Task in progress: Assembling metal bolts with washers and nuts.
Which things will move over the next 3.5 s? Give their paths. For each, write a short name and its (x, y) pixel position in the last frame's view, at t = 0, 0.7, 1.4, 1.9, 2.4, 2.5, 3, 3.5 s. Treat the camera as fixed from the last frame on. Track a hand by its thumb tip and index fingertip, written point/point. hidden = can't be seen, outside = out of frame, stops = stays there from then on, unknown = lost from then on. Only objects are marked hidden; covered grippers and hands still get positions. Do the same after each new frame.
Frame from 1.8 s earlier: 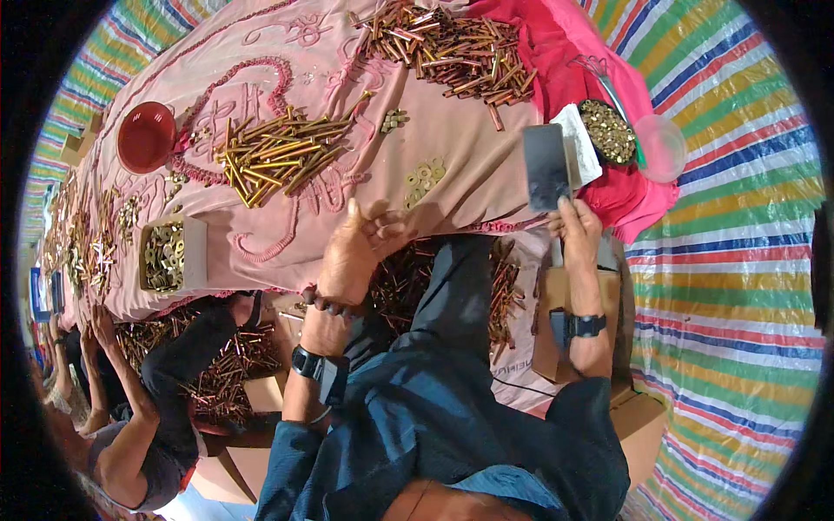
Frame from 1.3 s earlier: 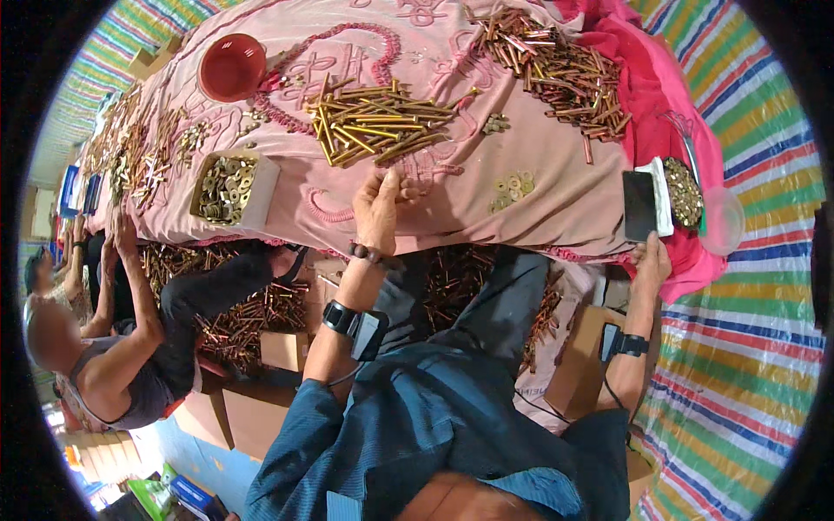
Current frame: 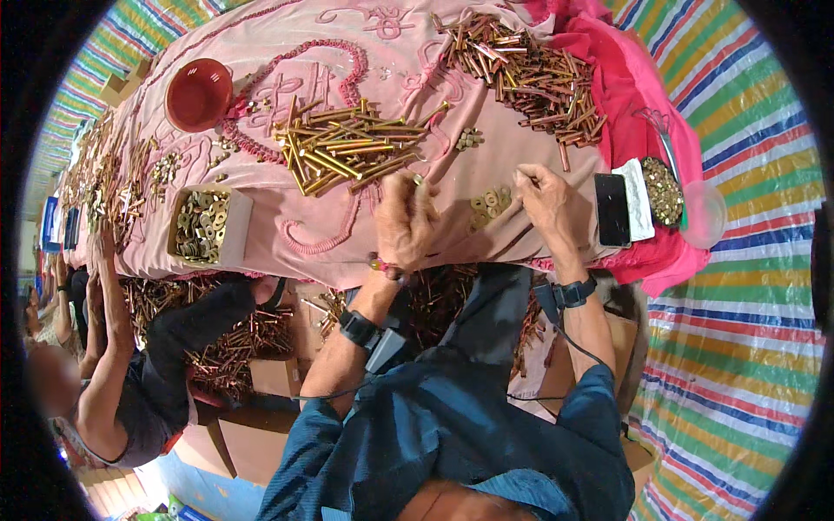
long gold bolt: (418, 182) (436, 199) (436, 198) (429, 196) (433, 196) (434, 196) (436, 196) (420, 190)
copper-colored metal sleeve: (564, 156) (564, 156) (541, 149) (521, 144) (482, 142) (486, 147) (479, 142) (483, 148)
left hand: (423, 188)/(420, 184) (441, 208)/(437, 206) (444, 208)/(437, 206) (437, 204)/(434, 194) (439, 207)/(436, 196) (442, 204)/(438, 195) (442, 206)/(435, 197) (435, 197)/(428, 195)
right hand: (517, 176)/(518, 173) (489, 140)/(492, 124) (552, 156)/(558, 148) (534, 162)/(539, 144) (492, 159)/(492, 141) (496, 162)/(493, 142) (480, 164)/(480, 151) (498, 173)/(495, 167)

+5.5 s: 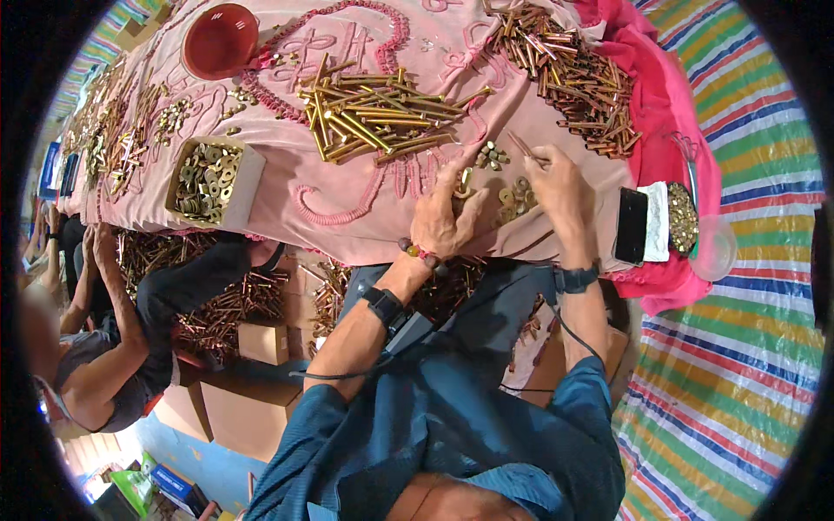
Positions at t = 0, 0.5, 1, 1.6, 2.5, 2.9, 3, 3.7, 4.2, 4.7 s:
long gold bolt: (464, 180) (472, 181) (476, 187) (459, 179) (454, 183) (481, 175) (481, 172) hidden hidden hidden
copper-colored metal sleeve: (524, 147) (495, 168) (508, 158) hidden hidden hidden hidden hidden hidden hidden
left hand: (475, 189)/(468, 164) (475, 193)/(474, 176) (479, 194)/(478, 177) (467, 191)/(465, 176) (468, 190)/(466, 182) (486, 195)/(478, 180) (487, 193)/(478, 176) (486, 190)/(476, 143) (485, 194)/(480, 155) (490, 191)/(481, 171)
right hand: (530, 157)/(538, 150) (518, 159)/(517, 156) (490, 163)/(493, 151) (572, 163)/(574, 155) (503, 161)/(506, 154) (500, 178)/(496, 169) (493, 176)/(488, 166) (488, 160)/(481, 149) (490, 165)/(487, 154) (492, 165)/(492, 156)

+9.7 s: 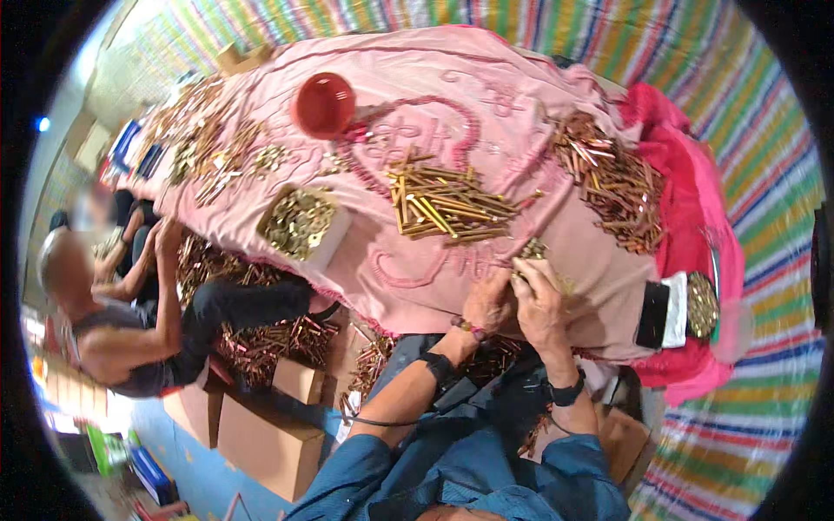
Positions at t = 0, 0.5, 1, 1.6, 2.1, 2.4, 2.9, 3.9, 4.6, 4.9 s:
left hand: (511, 290)/(515, 271) (509, 298)/(513, 281) (507, 298)/(513, 278) (509, 295)/(515, 279) (514, 287)/(513, 279) (516, 290)/(512, 282) (521, 290)/(512, 282) (494, 319)/(489, 315) (480, 285)/(483, 272) (467, 264)/(462, 259)
right hand: (519, 277)/(517, 260) (508, 279)/(519, 272) (505, 278)/(519, 275) (511, 279)/(524, 274) (519, 279)/(528, 274) (517, 281)/(528, 271) (516, 283)/(531, 277) (496, 239)/(496, 230) (509, 291)/(512, 280) (535, 308)/(537, 303)

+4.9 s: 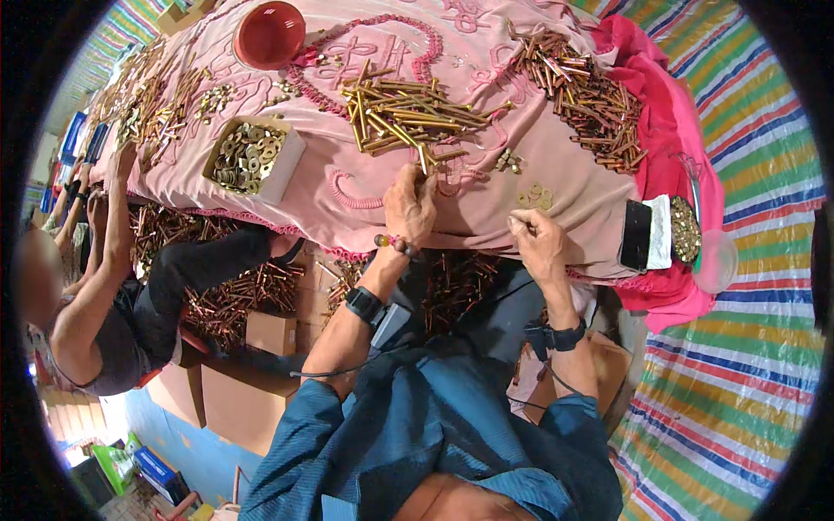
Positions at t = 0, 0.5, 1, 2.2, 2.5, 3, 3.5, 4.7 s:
long gold bolt: (424, 159) (430, 148) (442, 161) (449, 166) (452, 163) (456, 170) stops
left hand: (433, 176)/(428, 172) (445, 167)/(442, 164) (459, 177)/(453, 175) (461, 178)/(454, 179) (461, 179)/(454, 179) (464, 183)/(452, 186) stops
right hand: (511, 220)/(513, 215) (507, 207)/(511, 206) (492, 217)/(504, 205) (488, 266)/(490, 257) (522, 202)/(522, 196) (491, 177)/(487, 163) (505, 175)/(502, 172) (510, 179)/(511, 172)

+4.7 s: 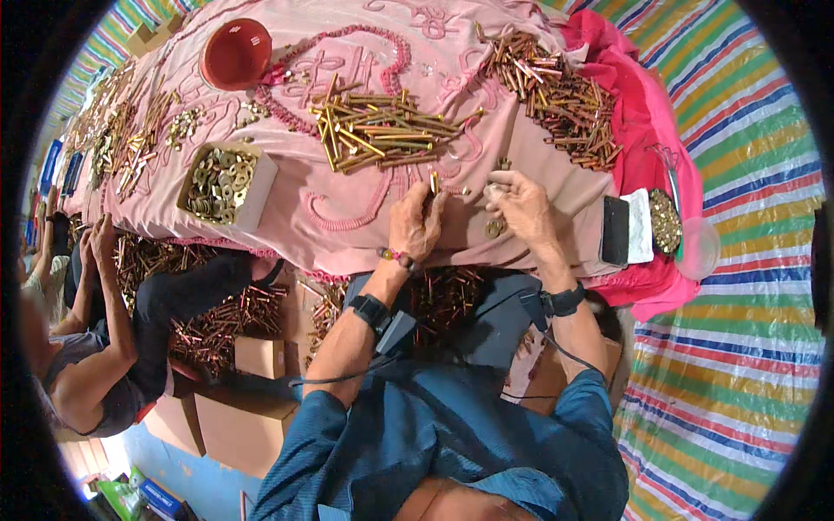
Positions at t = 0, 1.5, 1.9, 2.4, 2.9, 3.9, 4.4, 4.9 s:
long gold bolt: (434, 184) (441, 189) (434, 186) (435, 185) (431, 181) (441, 189) (446, 196) (446, 196)
copper-colored metal sleeve: hidden hidden (545, 182) (541, 206) (541, 186) (501, 164) (478, 167) (489, 162)
left hand: (444, 194)/(431, 200) (446, 201)/(441, 191) (442, 199)/(437, 194) (444, 197)/(438, 193) (442, 196)/(437, 193) (447, 203)/(445, 193) stops
right hand: (487, 188)/(486, 180) (567, 152)/(567, 143) (556, 176)/(566, 164) (551, 216)/(554, 202) (543, 196)/(543, 191) (483, 174)/(484, 181) (453, 172)/(461, 181) (491, 142)/(471, 150)

